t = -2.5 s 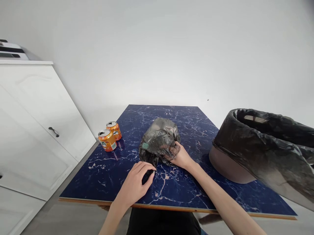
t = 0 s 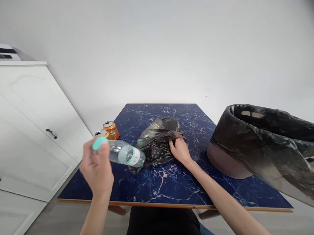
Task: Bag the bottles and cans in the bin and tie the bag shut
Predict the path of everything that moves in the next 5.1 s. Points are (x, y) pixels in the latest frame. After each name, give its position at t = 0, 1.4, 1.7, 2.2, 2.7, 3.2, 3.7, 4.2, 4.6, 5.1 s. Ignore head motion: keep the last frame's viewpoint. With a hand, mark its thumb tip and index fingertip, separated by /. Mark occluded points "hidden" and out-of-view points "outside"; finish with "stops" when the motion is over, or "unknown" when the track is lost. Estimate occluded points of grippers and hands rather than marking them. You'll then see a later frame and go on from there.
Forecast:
loose black plastic bag: (159, 144) (156, 144) (156, 144) (158, 141) (156, 140) (166, 141) (166, 139) (165, 139) stops
clear water bottle with teal cap: hidden hidden hidden hidden hidden (160, 133) (132, 128) (122, 128) (120, 128) (118, 127)
right hand: (172, 140)/(172, 134) (163, 146)/(158, 145) (165, 147)/(156, 142) (168, 146)/(160, 131) (165, 147)/(159, 133) (173, 139)/(175, 127) (178, 140)/(178, 128) (178, 141)/(177, 130) (177, 141)/(176, 132) (184, 148)/(183, 139)

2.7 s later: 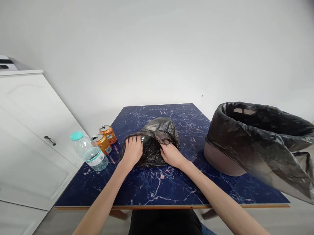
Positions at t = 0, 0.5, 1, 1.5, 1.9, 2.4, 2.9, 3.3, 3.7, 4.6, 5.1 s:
loose black plastic bag: (153, 142) (163, 143) (163, 141) (162, 141) (162, 141) (160, 143) (162, 146) (162, 173) (163, 181) (162, 180) (167, 174)
clear water bottle with teal cap: hidden (154, 136) (124, 133) (117, 133) (115, 133) (112, 133) stops
left hand: (141, 144)/(142, 136) (145, 143)/(144, 134) (121, 115)/(114, 111) (119, 116)/(113, 112) (114, 117)/(108, 112) (128, 125)/(127, 120) (139, 140)/(142, 135) (119, 184)/(121, 184) (155, 154)/(158, 149) (154, 147)/(152, 140) (153, 145)/(153, 137)
right hand: (162, 149)/(156, 135) (170, 141)/(171, 128) (175, 141)/(175, 129) (175, 142)/(174, 131) (174, 143)/(173, 133) (179, 149)/(179, 141) (182, 165)/(181, 166) (222, 214)/(214, 208) (186, 189)/(181, 184) (173, 169)/(174, 155) (168, 165)/(168, 150)

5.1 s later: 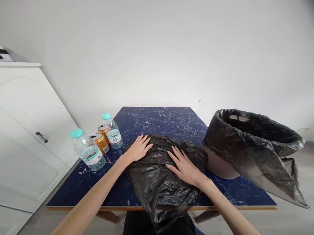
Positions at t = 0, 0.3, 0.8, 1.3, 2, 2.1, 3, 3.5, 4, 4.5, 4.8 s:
loose black plastic bag: (164, 176) (166, 170) (161, 170) (166, 162) (161, 157) (159, 157) (159, 157) (160, 176) (160, 163) (166, 147) (171, 143)
left hand: (152, 147)/(152, 139) (141, 157)/(144, 150) (121, 199)/(130, 175) (135, 158)/(135, 151) (152, 159)/(151, 147) (151, 159)/(150, 147) (129, 174)/(126, 158) (131, 187)/(146, 176) (153, 175)/(156, 159) (149, 175)/(149, 158) (148, 175)/(148, 161)
right hand: (167, 167)/(167, 152) (159, 225)/(149, 178) (188, 188)/(178, 191) (190, 178)/(195, 155) (162, 148)/(163, 140) (163, 147)/(164, 140) (145, 190)/(147, 164) (144, 211)/(143, 216) (162, 159)/(162, 144) (163, 152)/(164, 143) (157, 162)/(163, 149)

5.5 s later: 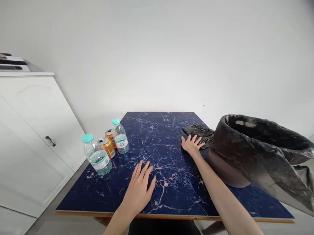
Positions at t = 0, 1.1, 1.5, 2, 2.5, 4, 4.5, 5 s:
left hand: (154, 179)/(153, 166) (160, 148)/(159, 141) stops
right hand: (183, 137)/(191, 135) (168, 146)/(170, 139) (168, 146)/(170, 140) stops

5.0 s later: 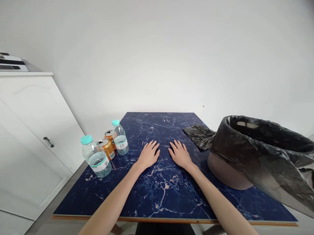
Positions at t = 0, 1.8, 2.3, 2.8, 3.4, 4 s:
waste bin with black liner: (254, 153) hidden (198, 151) (165, 143) stops
left hand: (159, 151)/(160, 144) (160, 151)/(160, 145) (160, 146)/(160, 142) (146, 137)/(148, 135) (142, 150)/(138, 144) (156, 157)/(151, 169)

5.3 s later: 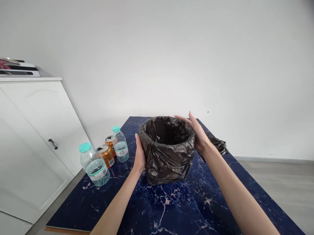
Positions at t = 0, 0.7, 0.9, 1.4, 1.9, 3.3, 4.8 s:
clear water bottle with teal cap: (95, 166) (95, 166) (95, 166) (95, 166) (95, 166) (95, 166) (181, 129)
clear water bottle with teal cap: (121, 146) (121, 146) (121, 146) (123, 145) (180, 124) (180, 147) (180, 147)
waste bin with black liner: (167, 149) (182, 164) stops
left hand: (136, 134)/(146, 129) (136, 138)/(149, 135) (127, 129)/(128, 125) (125, 131)/(126, 124) (174, 103)/(170, 77) (150, 121)/(149, 118) (206, 111)/(198, 99)
right hand: (192, 110)/(173, 117) (209, 108)/(190, 113) (201, 114)/(185, 114) (196, 116)/(184, 117) (196, 117)/(180, 119) (199, 115)/(184, 117) (195, 120)/(178, 119)

